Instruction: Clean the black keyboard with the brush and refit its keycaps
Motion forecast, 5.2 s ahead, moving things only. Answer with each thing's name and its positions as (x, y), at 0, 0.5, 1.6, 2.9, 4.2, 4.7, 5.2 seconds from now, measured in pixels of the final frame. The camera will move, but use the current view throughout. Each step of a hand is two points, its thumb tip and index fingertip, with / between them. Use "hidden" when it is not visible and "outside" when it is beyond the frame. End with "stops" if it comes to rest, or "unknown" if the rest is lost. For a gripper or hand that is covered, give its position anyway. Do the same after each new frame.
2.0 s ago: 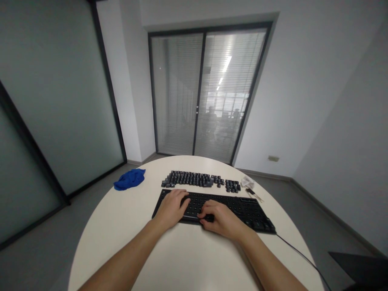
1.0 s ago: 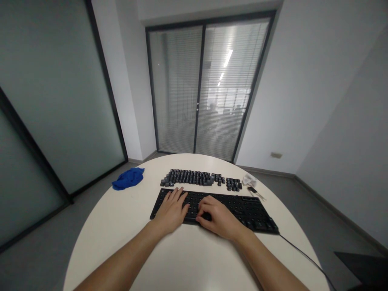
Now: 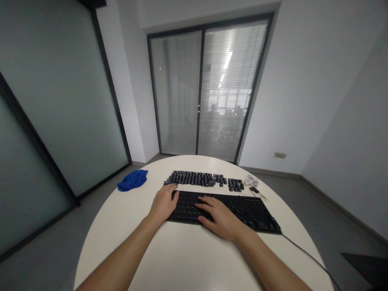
black keycap: hidden hidden (177, 185) (170, 202) (169, 210) stops
left hand: (178, 191)/(179, 187) (171, 186)/(173, 184) (175, 187)/(178, 187) (171, 205)/(174, 201) (169, 212)/(174, 211) stops

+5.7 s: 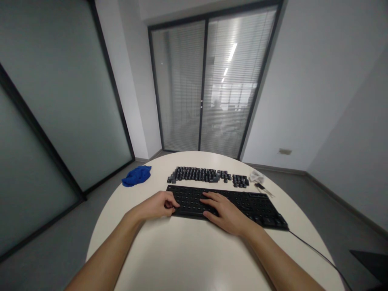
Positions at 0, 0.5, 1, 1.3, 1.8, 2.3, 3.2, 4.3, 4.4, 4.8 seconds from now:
left hand: (174, 211)/(180, 210) (173, 212)/(180, 211) (173, 212)/(180, 212) (174, 212)/(182, 213) (174, 212)/(181, 208) (175, 211)/(179, 208) (174, 211)/(180, 211) (169, 184)/(174, 182) (169, 184)/(173, 182) (172, 182)/(176, 180)

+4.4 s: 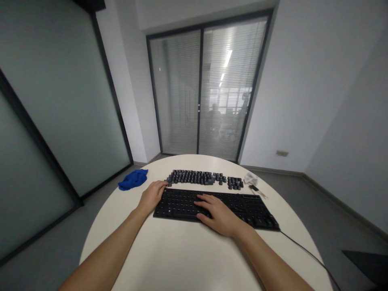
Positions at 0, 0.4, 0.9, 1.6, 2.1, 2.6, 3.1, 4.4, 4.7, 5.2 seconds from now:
black keycap: (170, 184) (170, 184) (170, 184) (171, 183) (164, 194) (161, 206) (162, 209) (164, 209) (163, 209) hidden
left hand: (164, 187)/(168, 185) (167, 185)/(171, 183) (168, 186)/(172, 184) (170, 184)/(174, 181) (165, 198)/(168, 193) (161, 211)/(164, 207) (162, 213)/(165, 210) (162, 212)/(167, 209) (162, 213)/(168, 210) (168, 208)/(167, 212)

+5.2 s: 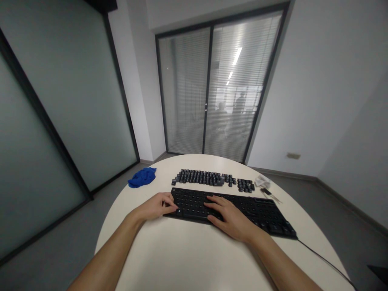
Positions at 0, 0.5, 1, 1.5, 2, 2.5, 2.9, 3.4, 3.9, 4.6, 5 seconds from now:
black keycap: (173, 183) (173, 183) (173, 183) (173, 183) (173, 183) (173, 183) (174, 184) (166, 187) (167, 196) (167, 205) (167, 205)
left hand: (178, 209)/(177, 213) (177, 209)/(177, 202) (175, 209)/(173, 186) (175, 209)/(170, 187) (172, 191)/(172, 182) (170, 187)/(173, 181) (173, 186)/(176, 183) (168, 188)/(169, 185) (168, 198)/(171, 194) (168, 207)/(172, 206) (167, 208)/(172, 206)

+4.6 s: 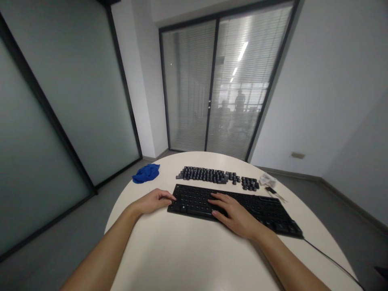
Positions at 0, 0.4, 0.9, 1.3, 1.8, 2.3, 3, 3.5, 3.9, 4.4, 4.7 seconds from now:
black keyboard: (232, 208) (232, 208) (232, 208) (232, 208) (232, 208) (232, 208) (232, 208) (232, 208) (232, 208) (232, 208) (223, 208)
black keycap: (172, 200) (172, 201) (171, 202) (171, 204) (172, 205) (172, 205) (156, 201) stops
left hand: (173, 202)/(176, 202) (172, 203)/(176, 202) (171, 205)/(175, 202) (172, 207)/(175, 204) (173, 208)/(175, 204) (173, 207)/(173, 206) (175, 201)/(177, 193) (176, 202)/(177, 185) (176, 203)/(176, 186) (185, 204)/(191, 186) (187, 201)/(191, 189)

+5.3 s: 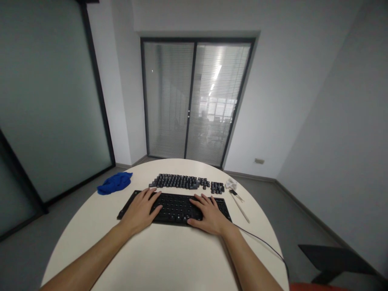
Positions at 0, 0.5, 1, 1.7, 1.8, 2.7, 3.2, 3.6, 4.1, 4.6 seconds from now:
black keycap: (222, 191) (222, 191) (222, 191) (222, 191) (222, 192) (220, 203) (220, 211) (220, 212) (220, 213) hidden
left hand: (162, 206)/(163, 194) (202, 218)/(203, 206) (203, 218)/(201, 203) (200, 215)/(199, 202) (200, 215)/(199, 202) (198, 212)/(197, 201) stops
right hand: (188, 223)/(190, 200) (215, 195)/(212, 191) (223, 192)/(220, 190) (223, 195)/(221, 191) (223, 195)/(221, 191) (222, 203)/(218, 202) (222, 213)/(219, 212) (222, 214)/(219, 213) (220, 212)/(219, 214) (223, 214)/(217, 198)

